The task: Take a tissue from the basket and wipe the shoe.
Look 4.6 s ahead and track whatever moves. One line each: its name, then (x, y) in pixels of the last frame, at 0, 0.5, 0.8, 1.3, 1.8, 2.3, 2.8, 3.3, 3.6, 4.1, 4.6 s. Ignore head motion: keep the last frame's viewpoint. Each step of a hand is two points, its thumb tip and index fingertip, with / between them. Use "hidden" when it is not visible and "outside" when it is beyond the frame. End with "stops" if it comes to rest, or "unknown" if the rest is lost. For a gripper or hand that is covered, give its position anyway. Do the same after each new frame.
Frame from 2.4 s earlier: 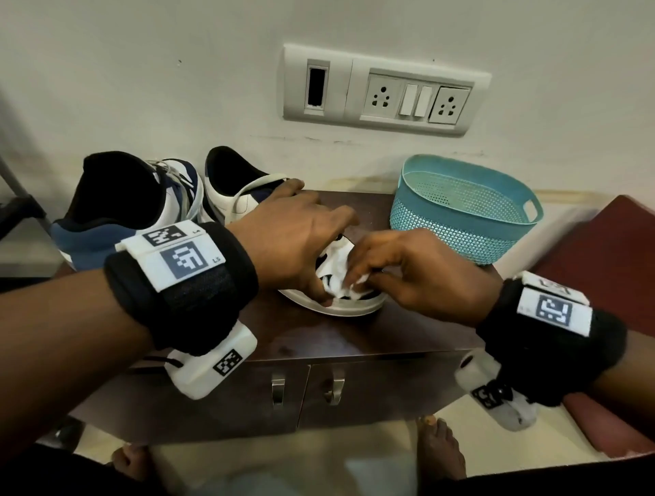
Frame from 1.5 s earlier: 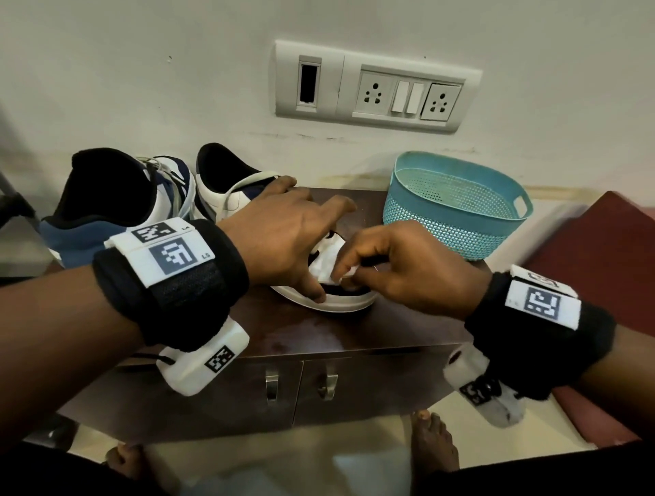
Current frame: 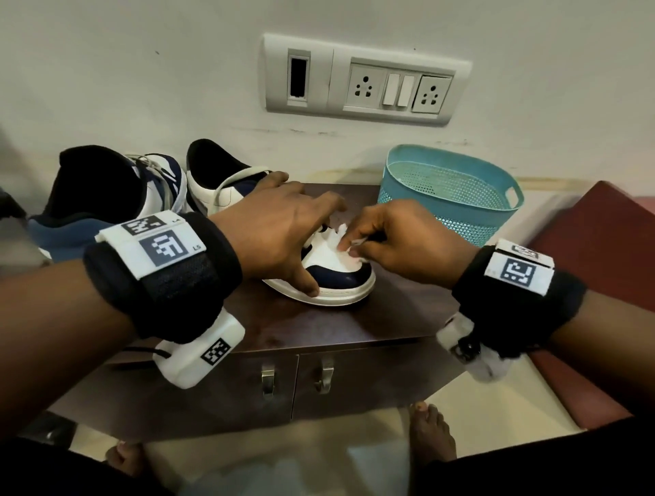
white tissue: (332, 246) (327, 245) (323, 253) (352, 232) (377, 241) (363, 267) (324, 249) (334, 248) (353, 248) (314, 280) (393, 257)
left hand: (319, 292)/(340, 207) (317, 291)/(344, 182) (316, 291)/(344, 183) (321, 288)/(344, 188) (322, 290)/(342, 186) (321, 288)/(341, 186) (322, 289)/(342, 186) (321, 289)/(342, 185) (321, 289)/(340, 185) (311, 290)/(346, 193) (303, 290)/(340, 195)
right hand: (352, 252)/(341, 249) (324, 242)/(330, 247) (321, 257)/(309, 255) (358, 238)/(351, 232) (387, 240)/(379, 236) (374, 276)/(363, 275) (333, 257)/(316, 255) (355, 259)/(335, 256) (369, 255)/(353, 253) (325, 275)/(303, 281) (416, 258)/(395, 259)

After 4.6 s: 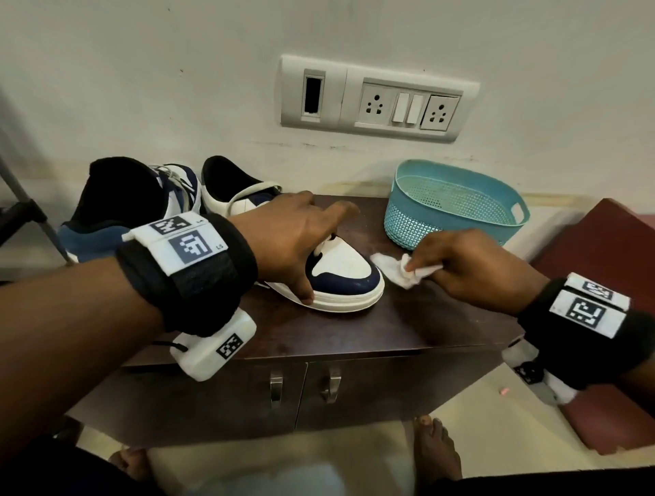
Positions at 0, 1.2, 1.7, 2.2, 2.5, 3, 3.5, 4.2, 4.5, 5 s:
white tissue: (401, 269) (386, 272) (379, 290) (378, 292) (405, 258) (370, 280) (361, 270) (380, 319) (370, 246) (384, 215)
navy and white sneaker: (288, 238) (287, 239) (292, 240) (291, 239) (293, 241) (301, 247) (295, 244) (299, 245) (306, 251) (306, 251)
left hand: (313, 299)/(352, 208) (317, 301)/(354, 205) (310, 303)/(352, 208) (309, 303)/(354, 210) (302, 302)/(357, 221) (295, 302)/(357, 225) (297, 302)/(359, 224) (298, 303)/(358, 226) (370, 257)/(369, 183) (335, 200)/(328, 185)
right hand: (424, 271)/(404, 271) (396, 269)/(382, 264) (397, 288)/(380, 288) (380, 295)/(360, 295) (413, 253)/(404, 248) (381, 281)/(367, 274) (376, 280)/(360, 275) (385, 307)/(374, 302) (401, 233)/(379, 221) (390, 205)/(381, 209)

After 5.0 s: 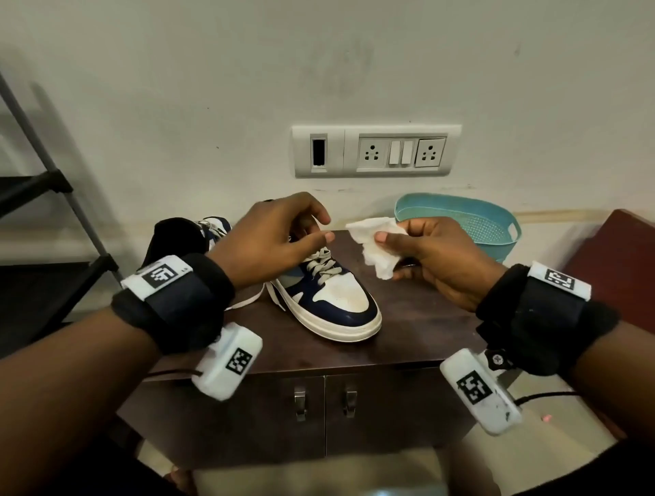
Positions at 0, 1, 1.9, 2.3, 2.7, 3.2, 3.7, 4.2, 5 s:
white tissue: (377, 243) (412, 249) (417, 210) (449, 225) (451, 288) (405, 292) (397, 272) (370, 286) (405, 266)
navy and white sneaker: (315, 280) (338, 298) (333, 306) (372, 294) (374, 296) (352, 295) (348, 293) (343, 290) (344, 290)
left hand: (332, 235)/(328, 224) (305, 240)/(323, 248) (365, 284)/(355, 260) (338, 262)/(352, 267) (406, 276)/(386, 281) (392, 279)/(386, 286) (357, 300)/(402, 284) (367, 297)/(402, 272) (365, 295)/(395, 284)
right hand: (379, 235)/(376, 239) (412, 246)/(413, 247) (418, 202)/(418, 204) (449, 220)/(452, 222) (448, 279)/(446, 277) (406, 311)/(402, 291) (403, 293)/(406, 279) (374, 311)/(370, 303) (401, 293)/(395, 284)

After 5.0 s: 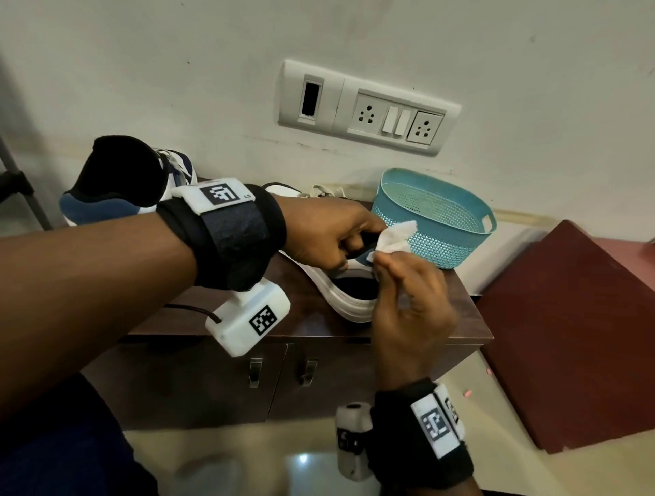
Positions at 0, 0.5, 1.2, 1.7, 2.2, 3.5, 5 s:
white tissue: (394, 239) (410, 243) (404, 255) (412, 263) (388, 289) (388, 261) (382, 277)
left hand: (345, 264)/(379, 258) (349, 261)/(390, 243) (349, 263)/(388, 241) (348, 262)/(389, 242) stops
right hand: (384, 268)/(380, 257) (403, 275)/(397, 266) (396, 276)/(407, 257) (409, 284)/(420, 263) (390, 305)/(388, 289) (391, 268)/(388, 260) (385, 290)/(385, 276)

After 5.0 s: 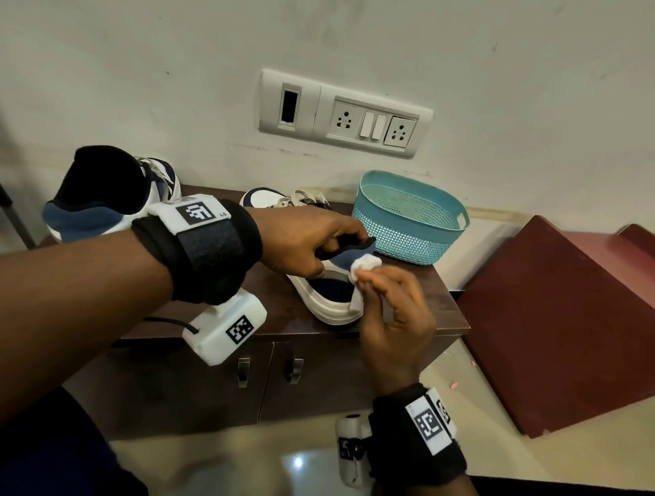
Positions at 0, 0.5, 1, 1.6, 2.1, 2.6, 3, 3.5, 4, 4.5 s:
white tissue: (362, 273) (362, 264) (367, 285) (374, 281) (377, 272) (320, 274) (337, 288) (377, 288) (369, 296) (348, 314)
left hand: (333, 270)/(371, 242) (333, 272)/(372, 243) (331, 266)/(367, 242) (334, 266)/(370, 241) (330, 267)/(369, 242) (348, 250)/(368, 246) (348, 252)/(367, 245) (343, 248)/(367, 241) (346, 249)/(364, 243) (341, 245)/(363, 239)
right hand: (365, 286)/(365, 273) (367, 279)/(364, 266) (374, 306)/(363, 295) (377, 290)/(371, 278) (376, 290)/(370, 279) (313, 297)/(307, 291) (347, 308)/(339, 296) (382, 291)/(382, 278) (369, 305)/(366, 292) (347, 319)/(346, 308)

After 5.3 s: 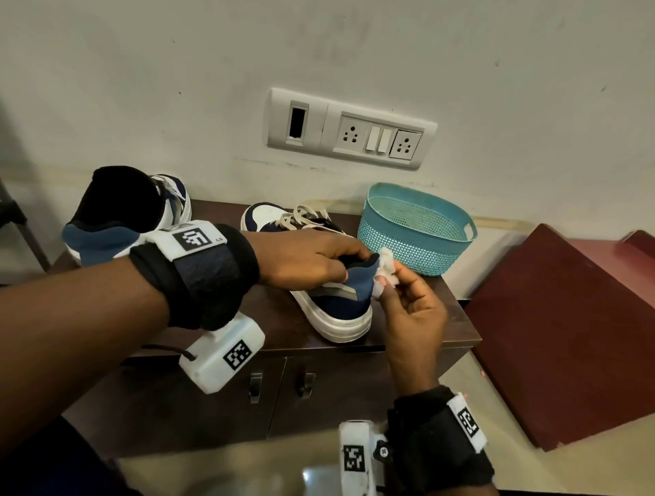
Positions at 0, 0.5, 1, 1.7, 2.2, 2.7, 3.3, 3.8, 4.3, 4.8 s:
white tissue: (385, 271) (382, 269) (379, 281) (318, 279) (279, 288) (366, 289) (325, 298) (280, 291) (256, 292) (262, 285)
navy and white sneaker: (315, 271) (315, 271) (314, 274) (313, 271) (312, 271) (308, 276) (270, 288) (265, 290) (255, 288) (255, 281)
left hand: (351, 276)/(376, 270) (356, 289)/(373, 269) (362, 272)/(362, 279) (380, 220)/(371, 267) (375, 243)/(337, 296) (357, 304)/(354, 284) (240, 320)/(250, 307) (244, 281)/(229, 306) (235, 275)/(254, 290) (249, 269)/(247, 285)
right hand: (380, 282)/(389, 264) (381, 279)/(381, 267) (375, 289)/(376, 280) (312, 300)/(304, 293) (285, 313)/(281, 306) (365, 302)/(372, 284) (334, 300)/(338, 288) (275, 302)/(280, 294) (278, 308)/(266, 296) (276, 306)/(269, 294)

